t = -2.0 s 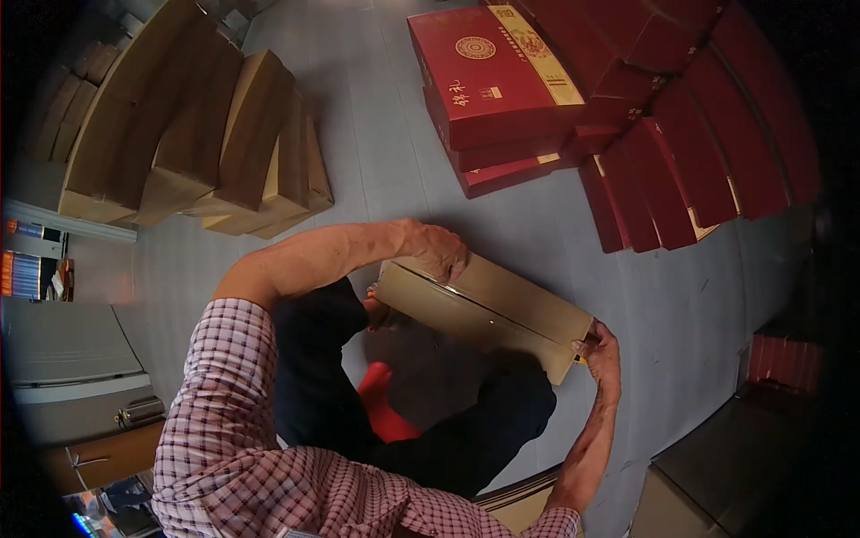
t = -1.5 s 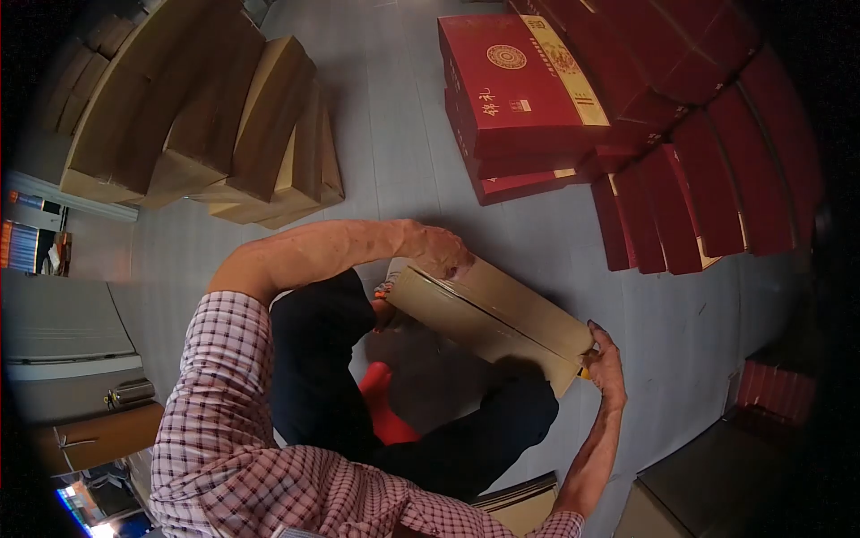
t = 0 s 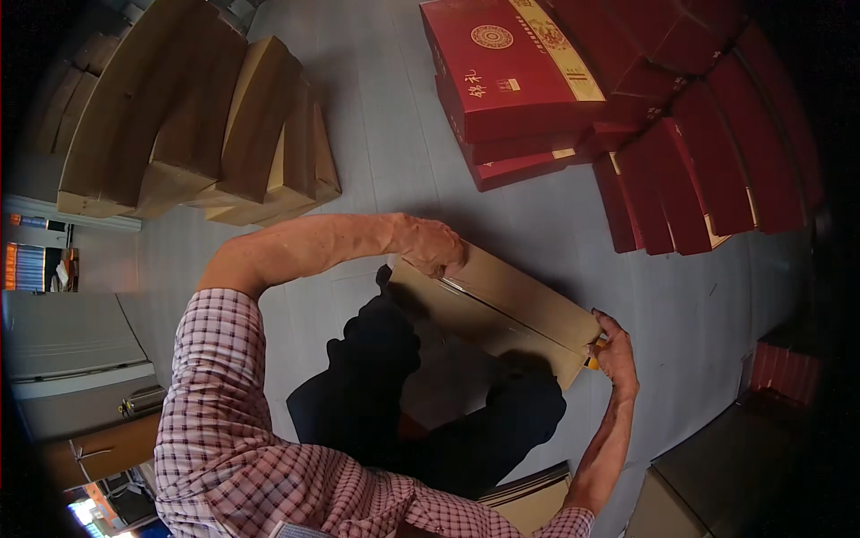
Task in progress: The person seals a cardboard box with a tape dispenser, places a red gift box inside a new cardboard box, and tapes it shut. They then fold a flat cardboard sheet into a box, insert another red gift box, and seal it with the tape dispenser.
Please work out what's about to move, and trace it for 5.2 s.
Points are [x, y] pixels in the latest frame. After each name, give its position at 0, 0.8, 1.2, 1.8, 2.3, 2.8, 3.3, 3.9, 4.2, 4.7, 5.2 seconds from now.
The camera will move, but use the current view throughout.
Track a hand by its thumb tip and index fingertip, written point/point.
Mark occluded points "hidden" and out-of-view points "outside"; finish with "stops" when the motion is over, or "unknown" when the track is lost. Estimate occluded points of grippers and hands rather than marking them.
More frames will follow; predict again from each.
left hand: [433, 273]/[442, 272] [439, 263]/[440, 256] [436, 265]/[437, 257] [436, 274]/[437, 266] [422, 272]/[425, 264] [418, 265]/[421, 255] [416, 263]/[423, 253] [413, 258]/[430, 250] [420, 254]/[426, 239] [419, 251]/[433, 227] [441, 260]/[448, 223]
right hand: [588, 350]/[595, 309] [544, 330]/[552, 287] [443, 310]/[469, 232] [439, 310]/[466, 234] [447, 299]/[468, 237] unknown

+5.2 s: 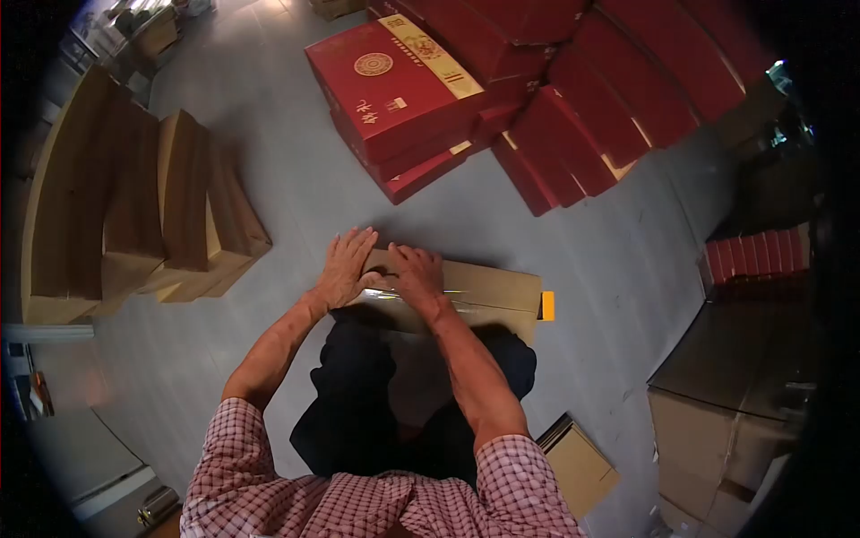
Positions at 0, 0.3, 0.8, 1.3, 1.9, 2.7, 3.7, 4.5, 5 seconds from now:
taped brown cardboard box: [446, 296] [445, 296] [441, 297] [448, 297] [452, 293] [470, 298] [444, 292] [386, 305] [421, 332]
yellow tape dispenser: [547, 305] [547, 305] [547, 305] [547, 305] [547, 305] [546, 306] [541, 303] [451, 284] [424, 312]
left hand: [379, 272]/[375, 238] [388, 270]/[384, 246] [386, 266]/[382, 246] [395, 270]/[384, 245] [517, 266]/[510, 249] [528, 298]/[536, 263] [379, 243]/[349, 231] [324, 232]/[322, 234] [354, 292]/[368, 273]
right hand: [384, 280]/[393, 246] [407, 293]/[411, 247] [418, 303]/[442, 250] [498, 315]/[521, 273] [505, 294]/[525, 264] [552, 315]/[564, 305] [536, 323]/[557, 309] [483, 310]/[477, 260] [448, 341]/[456, 293]

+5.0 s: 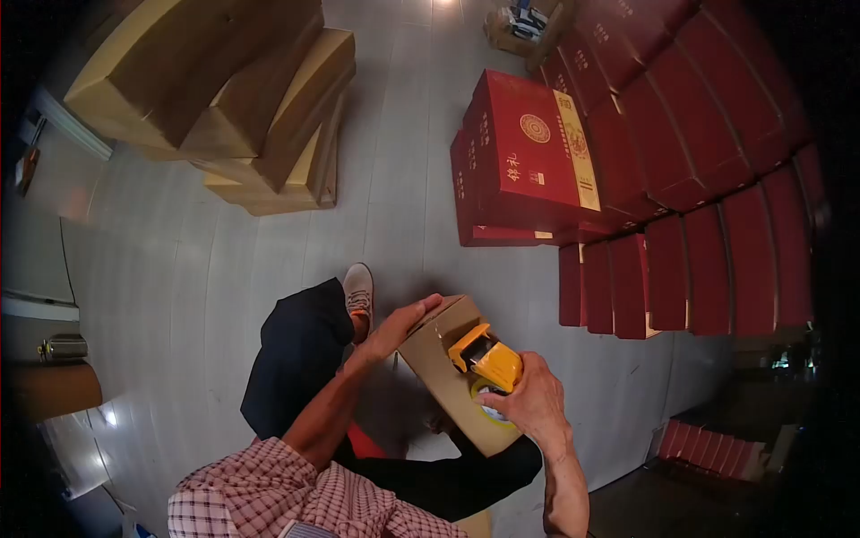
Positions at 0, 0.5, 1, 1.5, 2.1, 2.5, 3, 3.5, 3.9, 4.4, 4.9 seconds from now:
taped brown cardboard box: [454, 374] [461, 370] [468, 369] [474, 364] [467, 359] [460, 355] [450, 344] [433, 325] [440, 331] [453, 350] [470, 364]
yellow tape dispenser: [489, 366] [477, 397] [492, 407] [571, 493] [558, 481] [546, 473] [521, 439] [438, 466] hidden hidden hidden
left hand: [423, 310]/[435, 299] [422, 338]/[426, 297] [421, 340]/[430, 308] [421, 337]/[433, 310] [423, 334]/[435, 311] [422, 332]/[435, 311] [442, 336]/[445, 317] [451, 327]/[438, 309] [456, 330]/[456, 319] [449, 322]/[449, 311] [441, 321]/[441, 297]
right hand: [490, 397]/[516, 364] [476, 407]/[484, 384] [494, 412]/[505, 398] [573, 509]/[579, 481] [553, 490]/[555, 477] [540, 481]/[547, 473] [516, 436]/[519, 435] [420, 460]/[433, 473] [586, 494]/[584, 485] [546, 412]/[543, 415] [526, 404]/[561, 410]

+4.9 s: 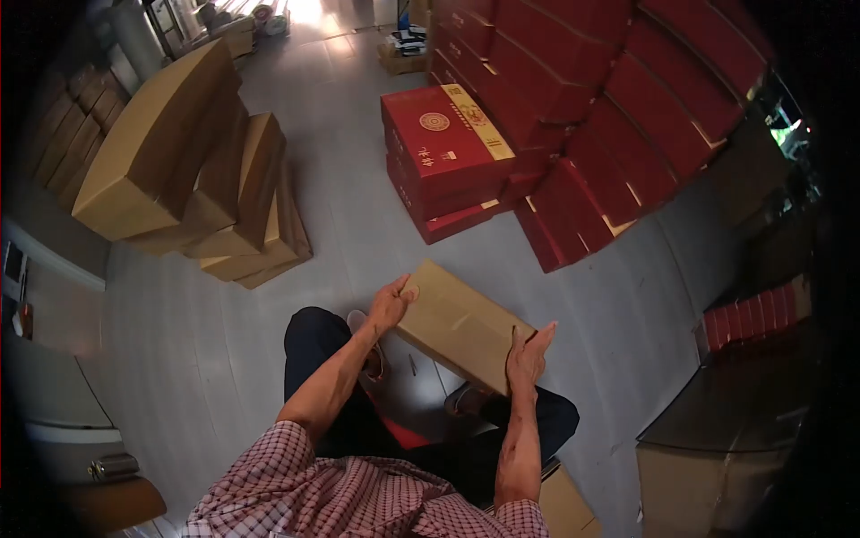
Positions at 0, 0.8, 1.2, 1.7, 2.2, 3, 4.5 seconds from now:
taped brown cardboard box: [464, 325] [462, 328] [456, 328] [223, 86] [84, 136] [158, 133] [158, 133]
foldable flat cardboard box blank: [567, 506] [567, 506] [567, 506] [567, 506] [567, 506] [567, 506] [563, 525]
right hand: [517, 328]/[555, 323] [514, 312]/[508, 315] [490, 276]/[496, 275] [322, 154]/[380, 110] [92, 172]/[121, 106] [417, 240]/[434, 203] [533, 473]/[557, 466]

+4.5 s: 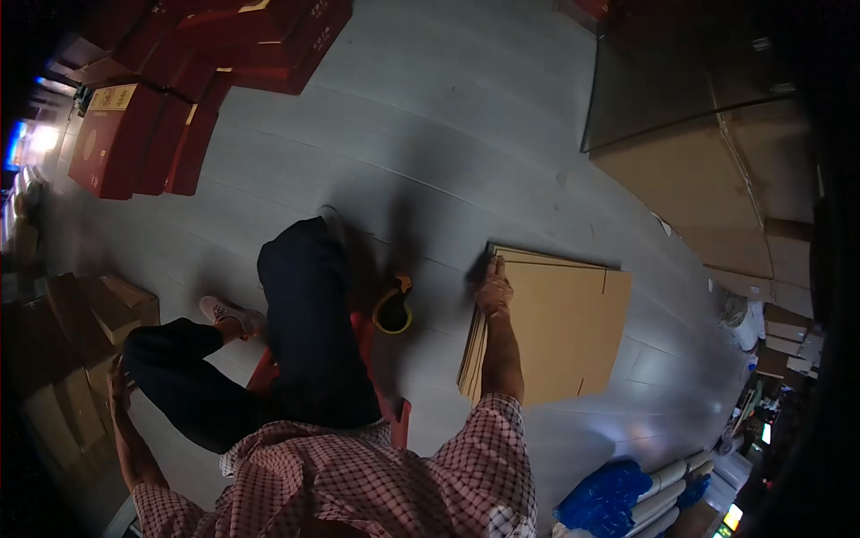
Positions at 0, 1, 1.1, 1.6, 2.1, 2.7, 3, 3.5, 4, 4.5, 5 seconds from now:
foldable flat cardboard box blank: [554, 327] [570, 343] [589, 351] [286, 103] [215, 232] [256, 218] [248, 218] [245, 217] [250, 211] [245, 185] [344, 138]
stack of flat cardboard sheets: [544, 327] [544, 327] [544, 327] [544, 327] [544, 327] [544, 327] [538, 297] [542, 284] [548, 288] stops
left hand: [123, 363]/[122, 356] [115, 337]/[117, 329] [117, 329]/[119, 322] [94, 239]/[120, 221] [107, 272]/[111, 267] [118, 280]/[121, 277] [121, 287]/[121, 282] [117, 288]/[119, 278] [129, 281]/[125, 274] [140, 244]/[132, 235] [447, 151]/[448, 125]
right hand: [466, 287]/[492, 256] [458, 377]/[461, 376] [478, 374]/[482, 370] [510, 234]/[517, 208] [352, 199]/[355, 187] [500, 343]/[499, 350] [470, 360]/[466, 365] [449, 299]/[443, 304] [543, 297]/[538, 301] [556, 230]/[551, 235] [530, 316]/[524, 319]

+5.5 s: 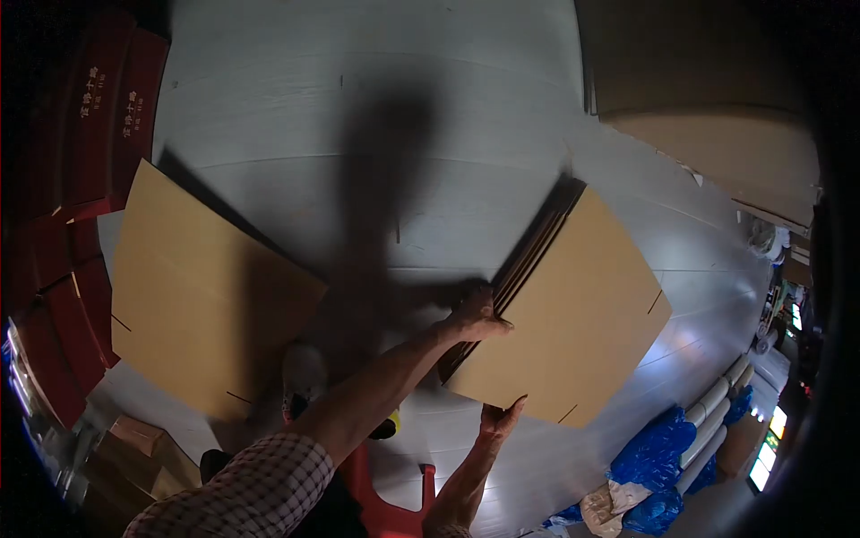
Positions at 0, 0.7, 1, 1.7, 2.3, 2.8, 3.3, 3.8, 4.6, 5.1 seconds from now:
foldable flat cardboard box blank: [208, 289] [170, 309] [172, 300] [147, 434] [114, 527] [147, 535] outside [159, 536] [156, 522] [158, 528]
stack of flat cardboard sheets: [564, 307] [441, 232] [468, 243] stops
left hand: [509, 330]/[504, 315] [223, 225]/[207, 201] [141, 340]/[140, 344] [108, 467]/[104, 448] [113, 506]/[110, 478] [118, 501]/[124, 484] [126, 508]/[125, 488] [155, 515]/[129, 497] [157, 488]/[143, 484] [159, 499]/[137, 486]
right hand: [517, 378]/[510, 380] [352, 357]/[347, 354] [198, 310]/[212, 253] [166, 287]/[170, 311] unknown

